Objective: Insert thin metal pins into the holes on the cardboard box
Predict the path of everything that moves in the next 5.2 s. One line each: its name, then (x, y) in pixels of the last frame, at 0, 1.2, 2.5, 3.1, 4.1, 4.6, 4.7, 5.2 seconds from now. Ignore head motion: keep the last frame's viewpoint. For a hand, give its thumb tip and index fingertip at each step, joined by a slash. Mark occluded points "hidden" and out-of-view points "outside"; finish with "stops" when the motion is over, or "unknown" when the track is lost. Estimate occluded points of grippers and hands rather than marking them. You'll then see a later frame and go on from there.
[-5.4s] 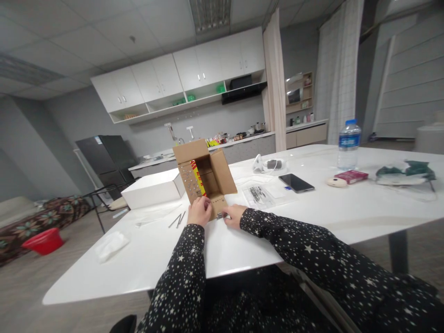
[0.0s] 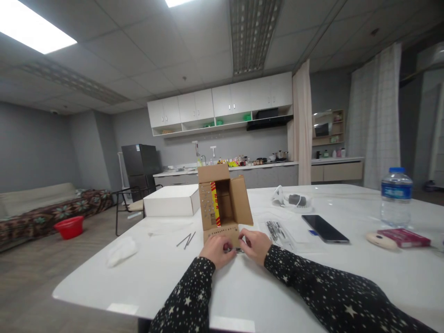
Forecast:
thin metal pin: hidden (224, 233) (207, 224) (207, 224) (214, 227) (214, 229) (214, 229) hidden
left hand: (234, 251)/(230, 252) (227, 239)/(228, 238) (208, 225)/(210, 223) (208, 225)/(209, 223) (212, 230)/(215, 229) (212, 234)/(215, 232) (212, 234)/(215, 232) (228, 246)/(231, 247)
right hand: (241, 242)/(240, 241) (238, 259)/(236, 256) stops

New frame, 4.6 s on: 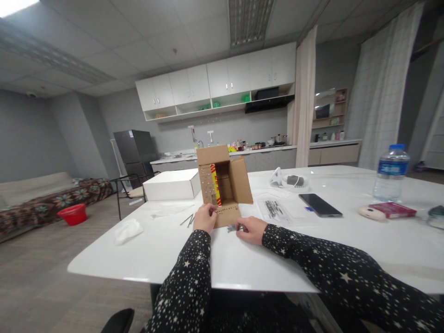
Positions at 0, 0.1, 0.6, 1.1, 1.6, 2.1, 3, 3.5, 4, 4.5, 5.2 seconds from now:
thin metal pin: hidden hidden hidden hidden hidden hidden hidden (227, 211) (226, 210) (222, 208) (217, 207)
left hand: (213, 213)/(216, 211) (213, 213)/(216, 211) (229, 223)/(232, 224) (231, 226)/(232, 228) (233, 226)/(231, 228) (235, 227)/(231, 229) (233, 225)/(230, 227) (228, 214)/(229, 213) (227, 212)/(229, 210) (222, 210)/(223, 212) (218, 208)/(219, 208)

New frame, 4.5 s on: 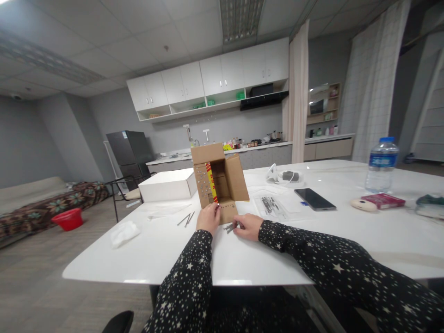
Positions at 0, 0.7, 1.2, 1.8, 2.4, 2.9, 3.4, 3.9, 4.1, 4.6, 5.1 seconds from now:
left hand: (219, 208)/(220, 210) (215, 207)/(216, 207) (212, 210)/(214, 208) (212, 212)/(214, 210) (218, 215)/(221, 214) (228, 222)/(229, 224) (229, 224)/(227, 227) stops

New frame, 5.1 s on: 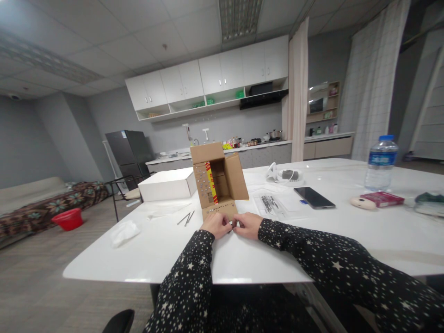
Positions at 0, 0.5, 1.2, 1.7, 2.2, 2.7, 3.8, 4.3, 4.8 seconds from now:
left hand: (230, 225)/(228, 228) (230, 225)/(227, 228) (230, 224)/(228, 228) (231, 226)/(228, 227) (232, 227)/(228, 228) (231, 226)/(228, 227) (219, 208)/(220, 207) stops

